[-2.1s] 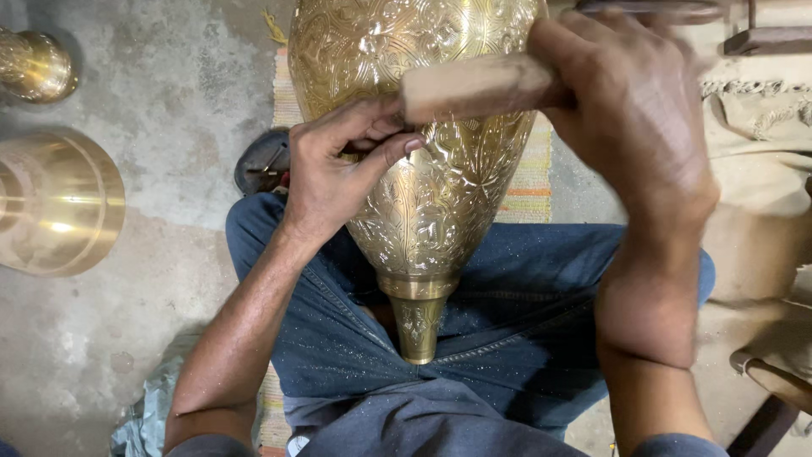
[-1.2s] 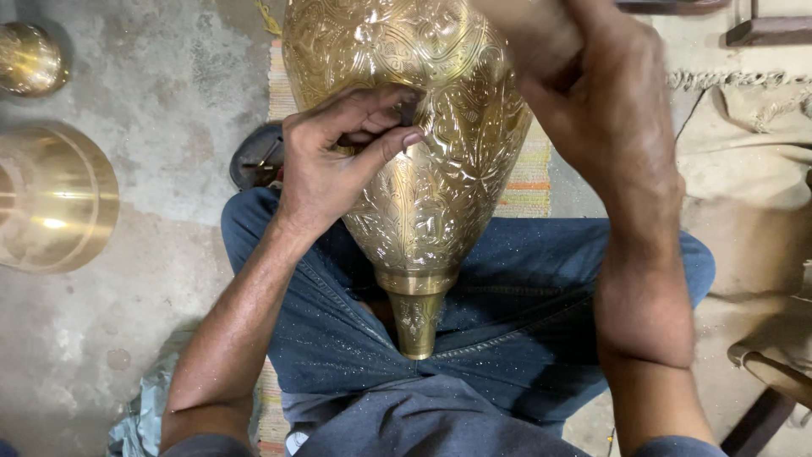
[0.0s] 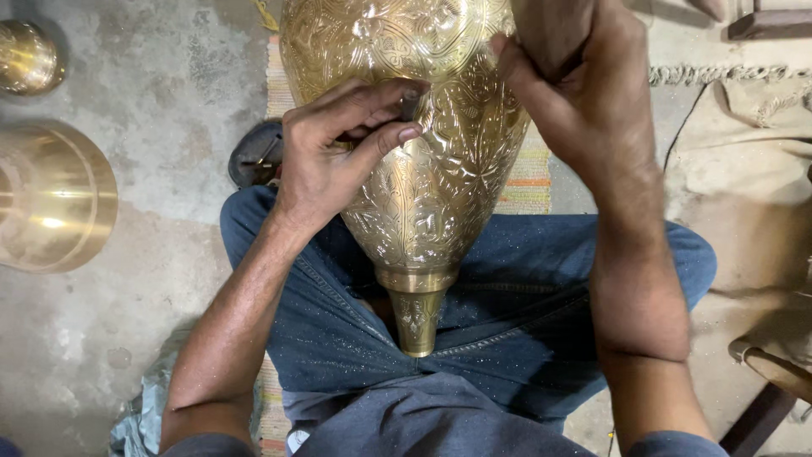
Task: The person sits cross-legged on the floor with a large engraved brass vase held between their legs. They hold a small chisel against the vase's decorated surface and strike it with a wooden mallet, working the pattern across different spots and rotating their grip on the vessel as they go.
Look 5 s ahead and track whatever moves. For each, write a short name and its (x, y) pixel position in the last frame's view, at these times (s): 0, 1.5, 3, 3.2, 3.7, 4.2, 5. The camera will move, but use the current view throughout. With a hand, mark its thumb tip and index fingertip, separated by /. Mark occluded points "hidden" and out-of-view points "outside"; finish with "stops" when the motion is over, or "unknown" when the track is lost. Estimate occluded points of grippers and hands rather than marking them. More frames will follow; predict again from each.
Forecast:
small metal chisel: (409, 108) hidden (393, 101) (353, 108) (334, 144) (280, 135) (277, 139)
wooden mallet stick: (558, 32) (498, 78) (556, 30) (551, 24) (575, 61) (547, 63) (565, 58)
left hand: (408, 129)/(402, 105) (398, 143)/(402, 113) (396, 117)/(381, 78) (368, 119)/(344, 77) (337, 143)/(316, 112) (289, 134)/(287, 126) (288, 141)/(289, 130)
right hand: (505, 57)/(533, 39) (492, 79)/(506, 33) (543, 38)/(567, 10) (545, 43)/(567, 9) outside/(558, 6) outside/(513, 5) outside

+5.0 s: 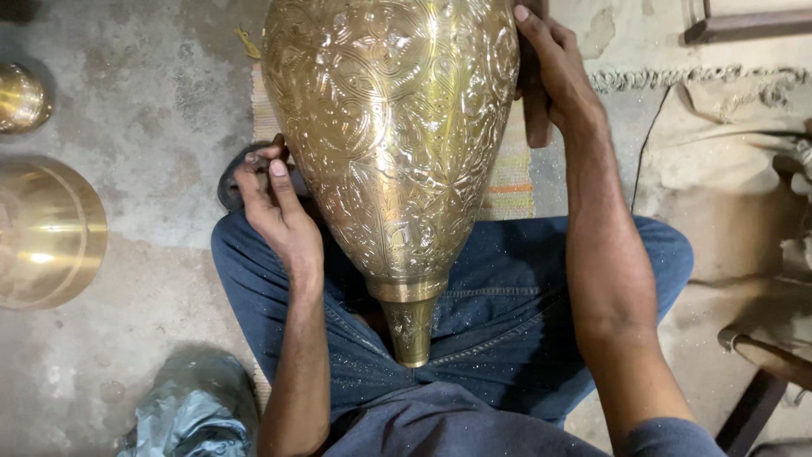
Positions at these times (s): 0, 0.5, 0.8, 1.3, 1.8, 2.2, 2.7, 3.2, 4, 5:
small metal chisel: (264, 161) (290, 150) (288, 148) (272, 145) (250, 151) (258, 151) (264, 146) (330, 143) (407, 155) (408, 163)
wooden mallet stick: (535, 70) (535, 55) (533, 54) (543, 55) (538, 59) (547, 60) (546, 55) (531, 44) (511, 83) (504, 111)
left hand: (275, 162)/(275, 152) (298, 144)/(298, 129) (300, 145)/(298, 130) (287, 144)/(284, 133) (268, 153)/(268, 144) (280, 153)/(278, 141) (279, 146)/(279, 136) (344, 151)/(331, 133) (408, 170)/(397, 143) (409, 176)/(397, 151)
right hand: (511, 0)/(506, 15) outside/(503, 20) outside/(502, 18) outside/(515, 33) (514, 12)/(518, 40) (529, 17)/(534, 52) (524, 20)/(527, 40) (521, 67)/(547, 10) (506, 99)/(503, 51) (502, 98)/(508, 79)

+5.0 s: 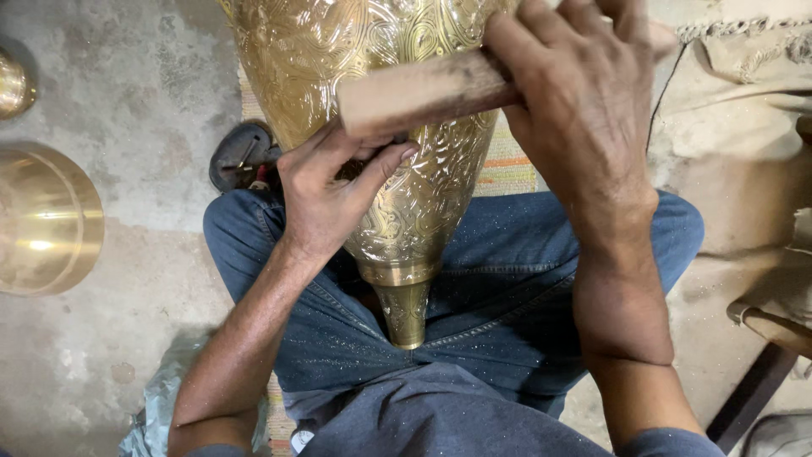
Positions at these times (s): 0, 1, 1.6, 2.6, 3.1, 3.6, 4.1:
small metal chisel: (401, 137) (398, 126) (400, 121) (405, 119) (407, 119) (408, 120) hidden
wooden mallet stick: (501, 76) (505, 62) (527, 39) (536, 40) (528, 42) (517, 50) (503, 85)
left hand: (403, 152)/(389, 125) (403, 146)/(390, 115) (401, 146)/(391, 112) (406, 146)/(397, 117) (406, 148)/(400, 122) (406, 150)/(403, 122) (407, 146)/(405, 115)
right hand: (498, 62)/(504, 40) (499, 61)/(505, 43) (485, 71)/(501, 56) (477, 67)/(505, 65) (473, 72)/(500, 43) (500, 74)/(516, 44) (494, 77)/(507, 55)

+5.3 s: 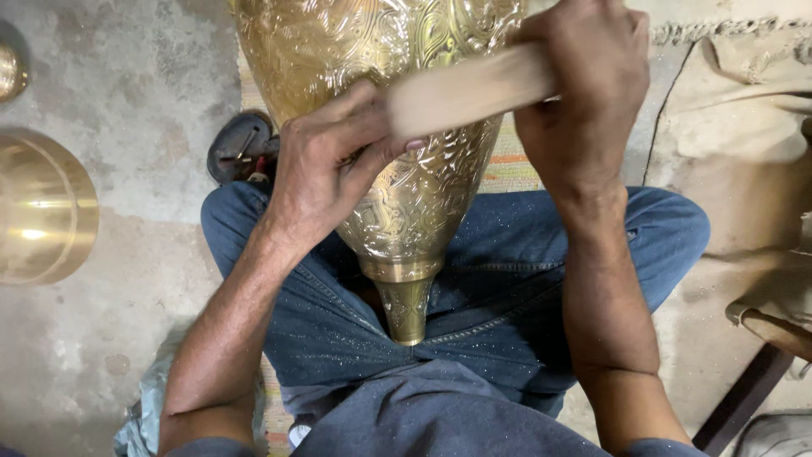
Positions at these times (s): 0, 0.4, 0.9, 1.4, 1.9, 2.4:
small metal chisel: hidden hidden hidden (378, 91) (398, 109) (396, 109)
wooden mallet stick: (533, 72) (522, 79) (546, 79) (539, 46) (501, 32) (536, 6)
left hand: (405, 145)/(414, 114) (406, 148)/(415, 120) (406, 147)/(423, 102) (366, 104)/(363, 83) (396, 129)/(383, 101) (397, 133)/(385, 98)
right hand: (513, 65)/(518, 50) (509, 56)/(514, 51) (517, 54)/(527, 54) (541, 39)/(547, 20) (506, 36)/outside (492, 46)/outside

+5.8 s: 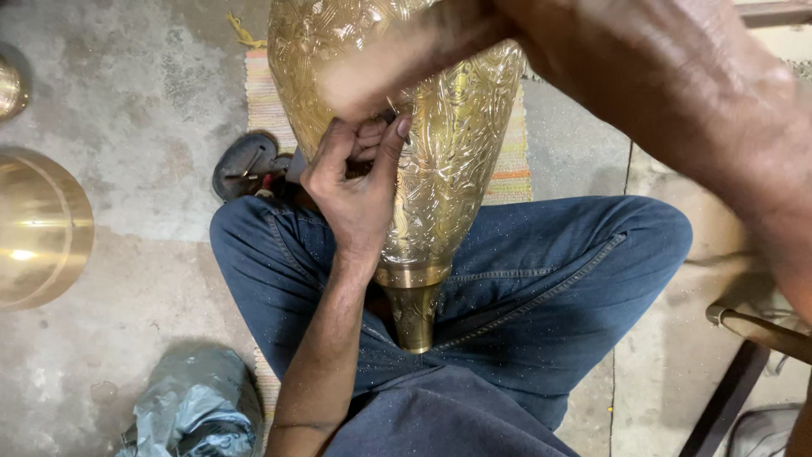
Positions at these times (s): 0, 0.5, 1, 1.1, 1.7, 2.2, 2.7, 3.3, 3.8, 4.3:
wooden mallet stick: (476, 25) (483, 31) (491, 37) (492, 39) (495, 13) (534, 17) (522, 62) (533, 76) (555, 77) (550, 38)
left hand: (402, 125)/(380, 101) (402, 127)/(379, 97) (402, 129)/(384, 104) (403, 127)/(387, 107) (405, 130)/(387, 103) (405, 131)/(390, 105) (407, 135)/(393, 107) (404, 143)/(395, 110) (406, 134)/(400, 110) (397, 119)/(376, 83)

